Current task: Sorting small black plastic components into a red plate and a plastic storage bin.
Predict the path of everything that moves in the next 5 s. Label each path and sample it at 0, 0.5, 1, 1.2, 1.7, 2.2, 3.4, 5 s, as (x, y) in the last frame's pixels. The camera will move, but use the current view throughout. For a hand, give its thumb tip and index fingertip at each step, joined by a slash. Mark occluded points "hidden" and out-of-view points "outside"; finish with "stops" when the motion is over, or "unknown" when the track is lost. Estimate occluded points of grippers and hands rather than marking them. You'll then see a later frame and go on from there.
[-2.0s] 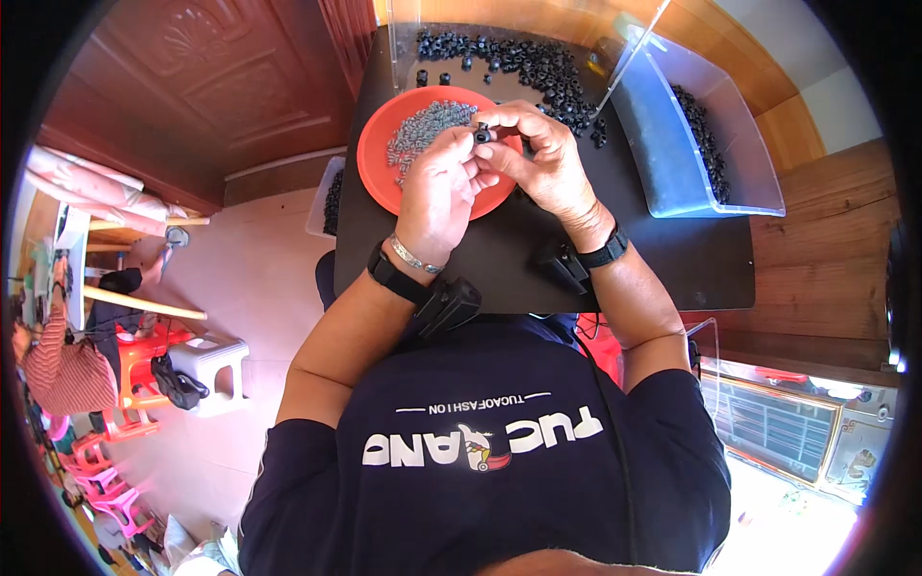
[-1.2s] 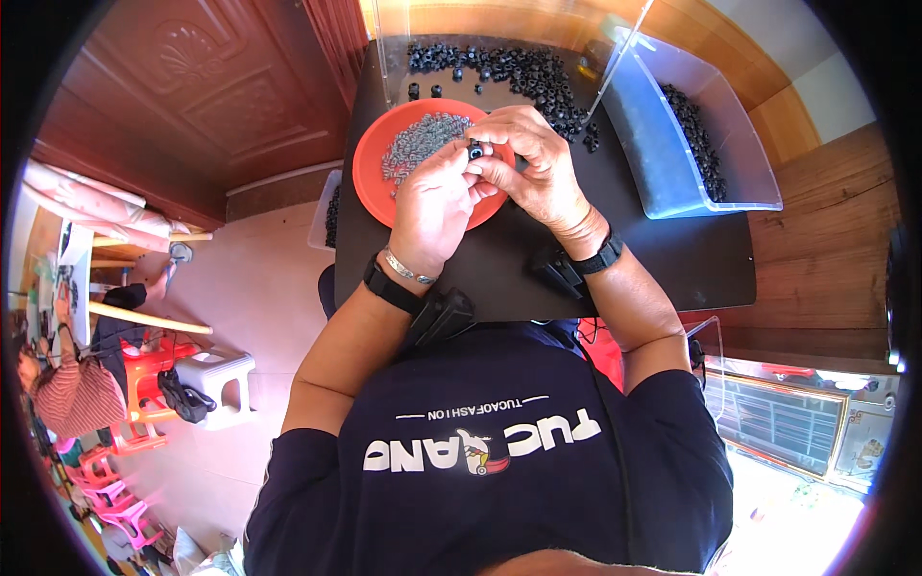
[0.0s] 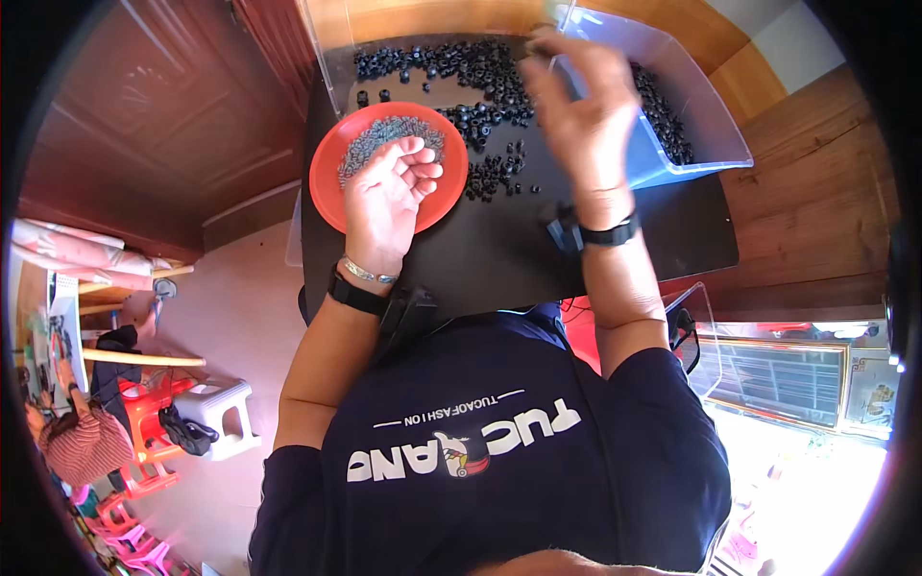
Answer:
black plastic component: hidden hidden hidden (484, 111) (444, 139) (427, 149) stops
left hand: (388, 146)/(416, 146) (387, 143)/(410, 148) (393, 144)/(412, 149) (394, 146)/(414, 150) (413, 148)/(436, 154) (409, 149)/(432, 148) stops
right hand: (542, 66)/(548, 45) (536, 84)/(533, 73) (491, 131)/(489, 121) (490, 119)/(487, 104) (454, 142)/(437, 134) (443, 162)/(431, 141) (438, 161)/(434, 141) (437, 168)/(430, 141)

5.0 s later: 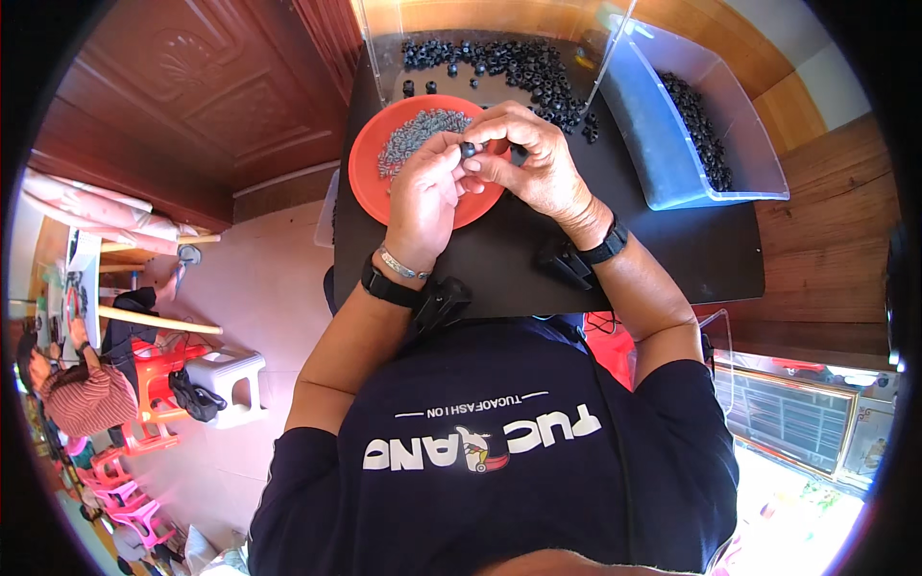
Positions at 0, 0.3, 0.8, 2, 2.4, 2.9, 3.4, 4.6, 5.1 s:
black plastic component: (467, 150) (465, 150) (460, 151) (452, 148) (445, 144) (461, 150) (465, 149) (366, 200) (373, 217)
left hand: (449, 145)/(469, 145) (447, 145)/(466, 144) (449, 146)/(466, 151) (434, 141)/(451, 149) (429, 141)/(446, 146) (443, 144)/(459, 146) (444, 142)/(461, 146) (355, 201)/(372, 202) (361, 219)/(380, 219)
right hand: (475, 167)/(470, 140) (474, 167)/(468, 141) (483, 156)/(478, 144) (490, 152)/(492, 145) (504, 141)/(508, 134) (468, 167)/(466, 137) (475, 157)/(471, 134) (455, 172)/(454, 167) (469, 149)/(465, 145)

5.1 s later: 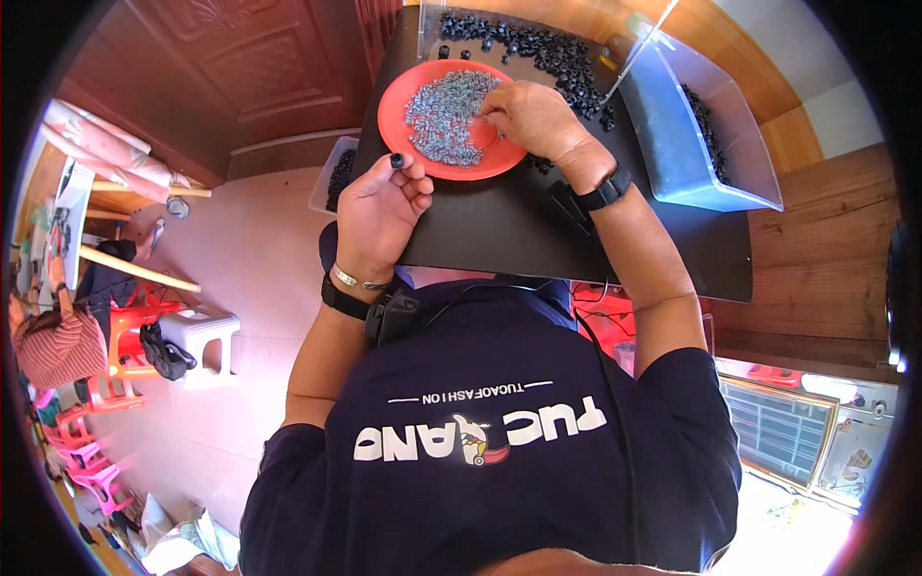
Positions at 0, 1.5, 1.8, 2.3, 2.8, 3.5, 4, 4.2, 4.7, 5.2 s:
black plastic component: (398, 160) (461, 143) (447, 150) (451, 148) (455, 147) (456, 148) (459, 153) (458, 155) (459, 152) (433, 147)
left hand: (385, 160)/(404, 162) (445, 141)/(469, 147) (434, 139)/(461, 134) (430, 144)/(458, 136) (437, 144)/(458, 138) (437, 147)/(459, 146) (439, 150)/(461, 152) (437, 153)/(462, 154) (438, 150)/(472, 142) (419, 150)/(443, 151)
right hand: (495, 117)/(490, 114) (475, 136)/(469, 134) (461, 159)/(455, 137) (463, 158)/(453, 142) (465, 160)/(463, 133) (465, 161)/(465, 142) (463, 167)/(461, 143) (463, 169)/(455, 146) (463, 167)/(445, 142) (520, 106)/(508, 91)

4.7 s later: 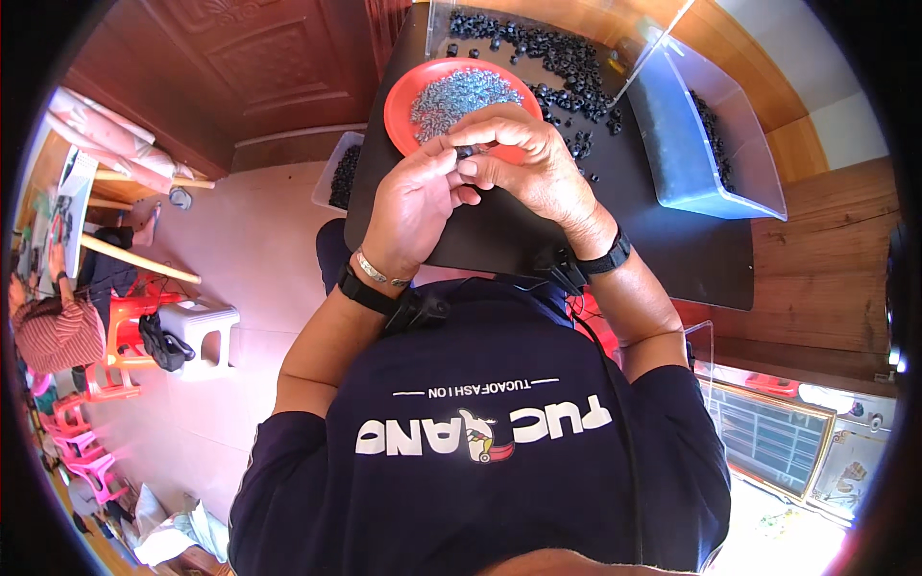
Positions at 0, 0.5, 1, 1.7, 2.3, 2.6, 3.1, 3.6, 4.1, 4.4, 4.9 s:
black plastic component: (464, 151) (439, 145) (428, 150) (452, 145) (486, 146) (487, 144) (483, 148) (484, 152) (477, 132) stops
left hand: (443, 148)/(477, 142) (424, 148)/(448, 149) (411, 151)/(429, 156) (434, 143)/(457, 152) (466, 142)/(485, 151) (464, 140)/(490, 149) (460, 144)/(489, 152) (462, 147)/(484, 156) (458, 127)/(481, 126) stops
right hand: (467, 167)/(451, 141) (526, 107)/(516, 92) (573, 98)/(574, 92) (561, 114)/(559, 105) (511, 122)/(497, 119) (508, 127)/(494, 123) (502, 133)/(488, 127) (494, 143)/(481, 134) (484, 150)/(477, 121) stops

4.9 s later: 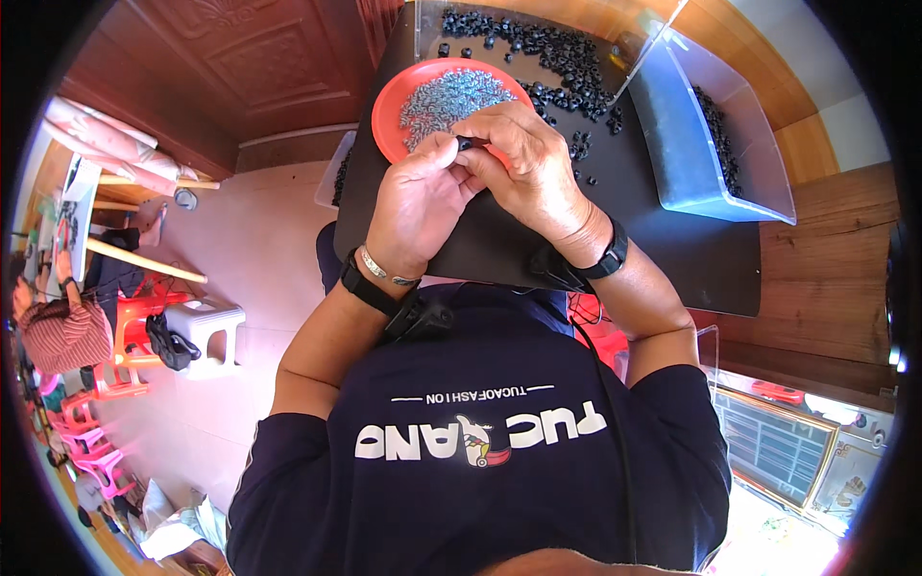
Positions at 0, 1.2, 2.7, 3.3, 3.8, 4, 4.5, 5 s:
black plastic component: hidden hidden (465, 133) (461, 139) (457, 143) (457, 145) (430, 148) (432, 144)
left hand: (443, 133)/(469, 132) (405, 141)/(428, 145) (447, 128)/(473, 130) (439, 135)/(460, 139) (439, 136)/(466, 131) (439, 139)/(466, 134) (414, 147)/(436, 153) (415, 145)/(438, 149)
right hand: (468, 153)/(466, 128) (756, 105)/(766, 91) (470, 148)/(461, 127) (466, 154)/(456, 131) (465, 156)/(458, 128) (465, 158)/(456, 131) (520, 109)/(518, 98) (487, 119)/(492, 114)

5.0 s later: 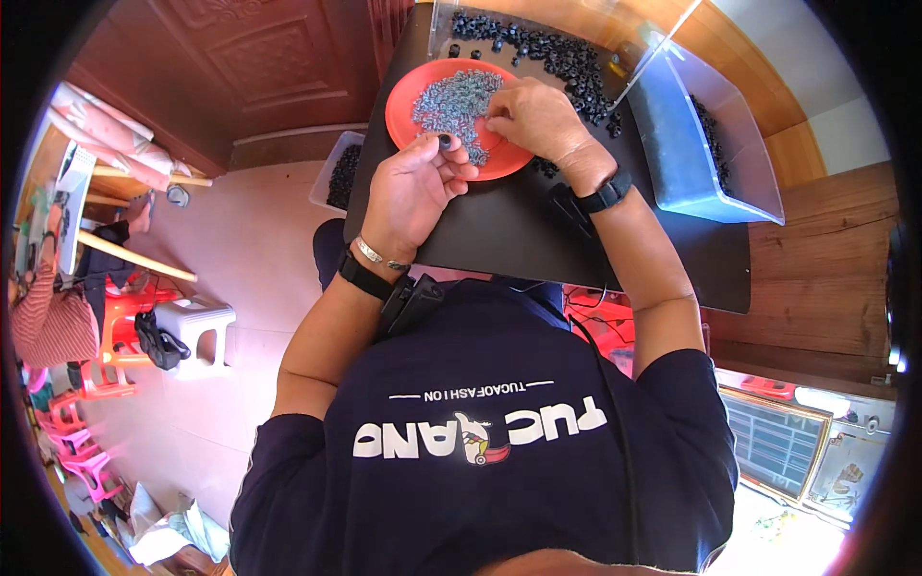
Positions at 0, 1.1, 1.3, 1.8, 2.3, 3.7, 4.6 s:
right hand: (494, 120)/(498, 115) (481, 139)/(474, 128) (496, 116)/(492, 113) (482, 131)/(473, 125) (478, 133)/(478, 130) (469, 141)/(466, 136) (476, 127)/(476, 123)

